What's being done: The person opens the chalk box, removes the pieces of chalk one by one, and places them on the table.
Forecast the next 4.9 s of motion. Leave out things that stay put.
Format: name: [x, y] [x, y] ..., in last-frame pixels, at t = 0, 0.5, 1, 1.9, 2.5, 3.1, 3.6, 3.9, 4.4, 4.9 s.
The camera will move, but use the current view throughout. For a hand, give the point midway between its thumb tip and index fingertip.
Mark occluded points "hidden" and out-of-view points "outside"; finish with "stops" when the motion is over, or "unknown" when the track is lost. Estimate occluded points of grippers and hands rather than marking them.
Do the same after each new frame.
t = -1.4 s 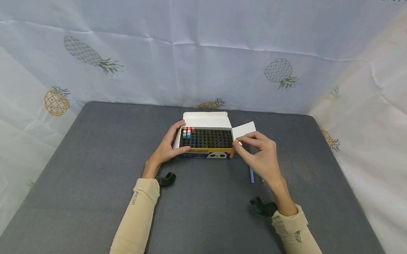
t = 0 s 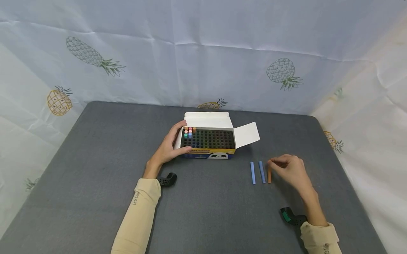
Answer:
right hand: [270, 165] [267, 165] [267, 165] [269, 161] [277, 138] [235, 122] [199, 126] [193, 129] stops

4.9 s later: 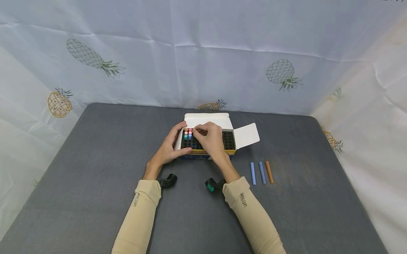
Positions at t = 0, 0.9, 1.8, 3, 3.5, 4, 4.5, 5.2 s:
orange chalk stick: [195, 130] [196, 127] [204, 133] [241, 156] [259, 163] [279, 170] [275, 172] [276, 173]
right hand: [192, 130] [193, 121] [204, 126] [246, 149] [265, 156] [281, 163] [276, 161] [274, 164]

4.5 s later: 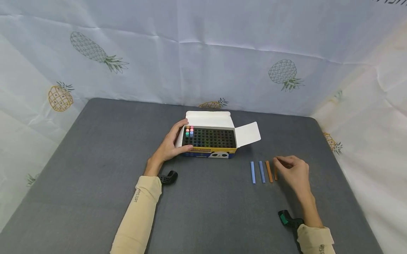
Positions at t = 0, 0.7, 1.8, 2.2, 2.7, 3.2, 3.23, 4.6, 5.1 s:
right hand: [277, 161] [275, 164] [279, 149] [272, 133] [237, 124] [197, 130] [195, 130] [188, 128] [190, 125]

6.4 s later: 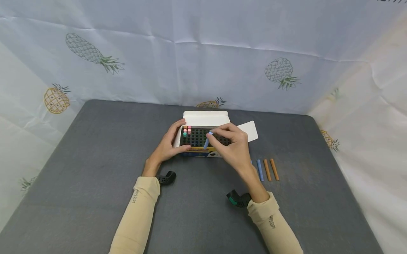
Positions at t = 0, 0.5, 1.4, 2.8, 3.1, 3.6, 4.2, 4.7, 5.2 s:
blue chalk stick: [207, 141] [219, 148] [255, 161] [281, 170] stops
right hand: [208, 135] [220, 144] [259, 157] [281, 160] [280, 160] [280, 162] [282, 150] [276, 129] [242, 117]

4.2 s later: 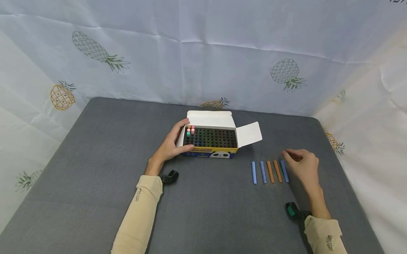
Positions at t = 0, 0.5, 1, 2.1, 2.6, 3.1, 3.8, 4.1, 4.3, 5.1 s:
pink chalk stick: [193, 131] [193, 131] [193, 131] [193, 131] [192, 131] [192, 130] [192, 126] [193, 126] [195, 126] [212, 136]
right hand: [287, 152] [281, 131] [246, 118] [190, 130] [191, 131] [191, 128] [190, 120] [192, 118] [195, 119] [212, 130]

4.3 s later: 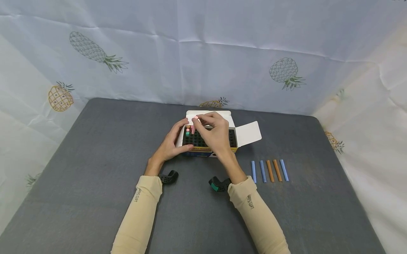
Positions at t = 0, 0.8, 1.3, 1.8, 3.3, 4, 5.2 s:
pink chalk stick: [195, 126] [211, 136] [224, 148] [238, 156] [296, 171] [293, 171] [292, 170]
right hand: [194, 119] [212, 130] [224, 142] [240, 150] [298, 164] [291, 161] [296, 147]

